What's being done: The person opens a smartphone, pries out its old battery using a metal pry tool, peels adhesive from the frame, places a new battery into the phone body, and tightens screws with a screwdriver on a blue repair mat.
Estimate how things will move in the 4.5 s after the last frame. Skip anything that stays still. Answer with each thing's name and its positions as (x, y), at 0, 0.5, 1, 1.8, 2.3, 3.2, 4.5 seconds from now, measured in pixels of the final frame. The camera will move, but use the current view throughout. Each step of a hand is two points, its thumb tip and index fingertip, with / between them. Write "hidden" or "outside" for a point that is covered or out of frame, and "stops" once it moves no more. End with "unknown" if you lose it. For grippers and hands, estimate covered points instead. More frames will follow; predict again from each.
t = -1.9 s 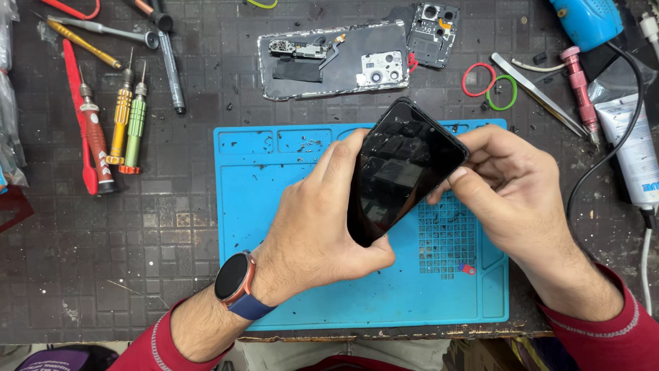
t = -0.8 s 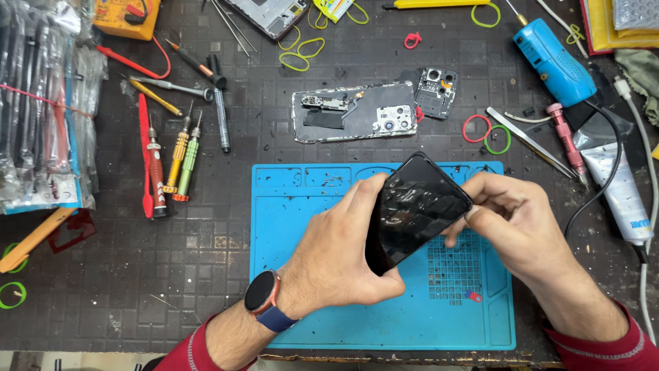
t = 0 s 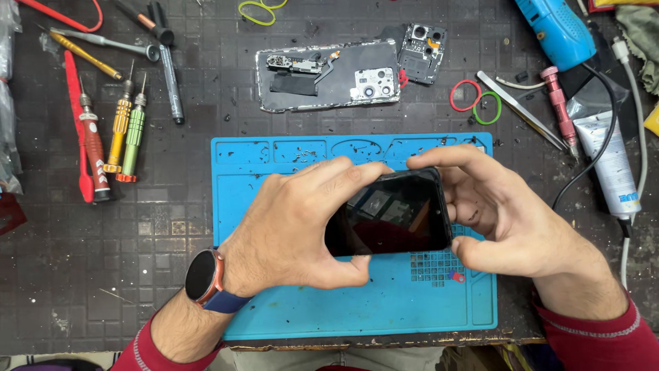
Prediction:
smartphone body with screen and yellow-edged battery: (383, 214) (387, 233) (390, 245) (384, 222) (387, 211) (377, 201) (352, 181)
black plastic phone midframe: (385, 214) (389, 232) (391, 242) (385, 220) (388, 209) (380, 201) (367, 181)
left hand: (360, 258)/(379, 170) (360, 270)/(393, 190) (358, 273)/(399, 202) (373, 222)/(420, 201) (393, 226)/(425, 206) (384, 230)/(364, 147) (388, 229)/(346, 145)
right hand: (460, 246)/(415, 166) (462, 238)/(443, 199) (464, 228)/(449, 217) (453, 278)/(439, 221) (410, 249)/(428, 210) (397, 236)/(408, 220) (414, 271)/(398, 231)

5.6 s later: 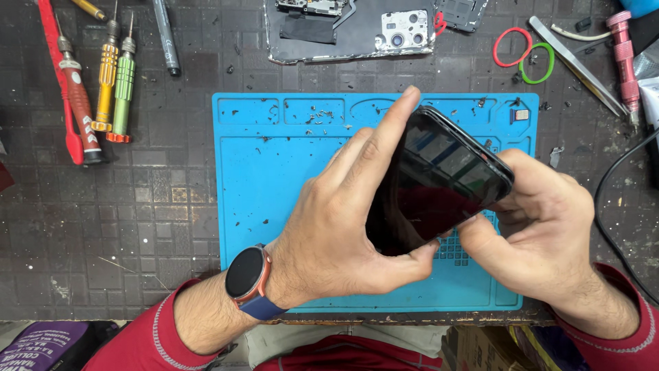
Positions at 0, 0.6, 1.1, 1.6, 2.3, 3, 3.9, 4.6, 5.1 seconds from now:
smartphone body with screen and yellow-edged battery: (432, 183) (432, 194) (383, 199) (354, 184) (347, 175) (285, 121) (230, 111) (282, 127) (396, 198)
black plastic phone midframe: (438, 181) (443, 186) (429, 200) (435, 199) (432, 187) (439, 173) (413, 183) (392, 190) (382, 206)
left hand: (429, 244)/(401, 90) (416, 257)/(415, 104) (375, 230)/(405, 104) (334, 167)/(406, 121) (327, 155)/(399, 111) (233, 104)/(322, 28) (166, 124)/outside (232, 136)/(293, 53) (446, 267)/(428, 134)
right hand: (467, 217)/(464, 188) (470, 193)/(470, 163) (495, 187)/(472, 149) (503, 154)/(495, 113) (490, 149)/(485, 92) (503, 132)/(499, 79) (487, 129)/(500, 127) (472, 146)/(482, 158) (454, 218)/(418, 162)

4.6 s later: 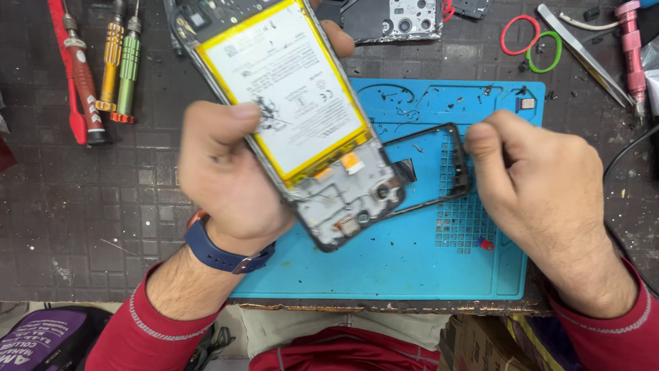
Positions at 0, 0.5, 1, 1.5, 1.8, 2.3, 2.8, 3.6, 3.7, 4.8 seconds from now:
smartphone body with screen and yellow-edged battery: (288, 108) (401, 184) (561, 121) outside (646, 76) (641, 65) (634, 66) (618, 72) stops
black plastic phone midframe: (396, 177) (385, 189) stops
tiny black camera module: hidden hidden hidden (307, 188) (307, 183) (306, 171) (265, 113) hidden hidden hidden
tiny camera module with silver connector: hidden hidden hidden (341, 165) (341, 165) (341, 165) (341, 165) (344, 169) (344, 169) (265, 113)
left hand: (239, 114)/(301, 33) (450, 250)/(435, 119) (358, 174)/(336, 159) (301, 196)/(300, 181) (308, 192)/(305, 176) (297, 177)/(298, 166) (267, 121)/(262, 106) (312, 179)/(335, 168) (310, 178)/(333, 167) (256, 104)/(254, 104)
right hand: (476, 135)/(485, 148) (458, 204)/(422, 151) (608, 104)/(544, 118) outside/(651, 65) outside/(648, 41) outside/(658, 14) outside/(649, 14) outside/(623, 45) outside/(623, 42) outside/(616, 40)

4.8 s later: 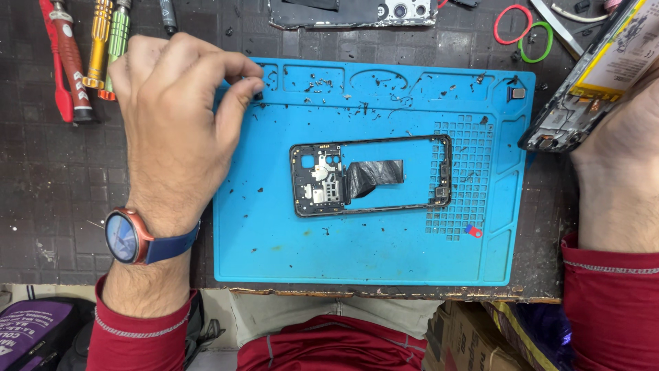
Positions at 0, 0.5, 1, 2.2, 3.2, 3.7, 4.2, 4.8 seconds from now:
smartphone body with screen and yellow-edged battery: (605, 67) (604, 68) (603, 70) (542, 81) (414, 149) (346, 148) (287, 118) (250, 101)
left hand: (249, 86)/(246, 86) (224, 75)/(229, 68) (241, 101)/(225, 71) (318, 216)/(346, 164) (342, 201)/(355, 160) (340, 165)/(390, 120) (218, 111)/(340, 119) (146, 101)/(286, 99)
right hand: (658, 46)/(606, 34) (652, 49)/(605, 33) (646, 50)/(605, 31) (582, 94)/(554, 54) (497, 193)/(491, 108) (420, 249)/(410, 166) (441, 190)/(454, 153) (405, 215)/(413, 203)

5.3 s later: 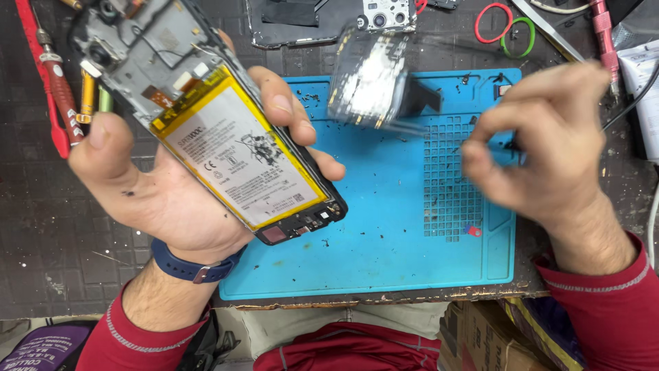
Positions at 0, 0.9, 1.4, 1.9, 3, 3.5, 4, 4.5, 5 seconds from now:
smartphone body with screen and yellow-edged battery: (211, 122) (333, 169) (365, 182) (366, 179) (363, 185) (367, 217) (364, 245) (352, 241) (350, 236)
left hand: (92, 139)/(226, 99) (310, 152)/(387, 163) (340, 157)/(410, 173) (333, 144)/(405, 166) (329, 151)/(405, 166) (311, 142)/(411, 174) (346, 163)/(413, 192) (357, 159)/(406, 198) (353, 152)/(407, 206)

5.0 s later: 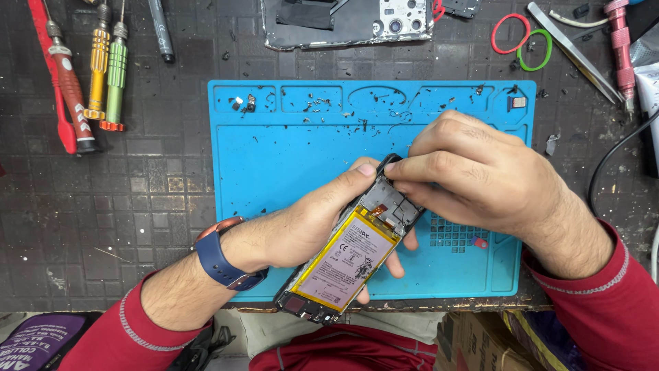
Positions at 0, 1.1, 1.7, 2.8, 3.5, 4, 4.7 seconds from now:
left hand: (362, 158)/(414, 214) (374, 174)/(397, 209) (374, 174)/(396, 209) (371, 171)/(405, 200) (373, 180)/(404, 197) (380, 181)/(407, 199) (371, 171)/(402, 199)
right hand: (401, 186)/(396, 167) (427, 190)/(407, 174) (425, 186)/(410, 171) (435, 187)/(402, 162) (438, 199)/(412, 173) (433, 192)/(411, 174) (440, 229)/(433, 195)

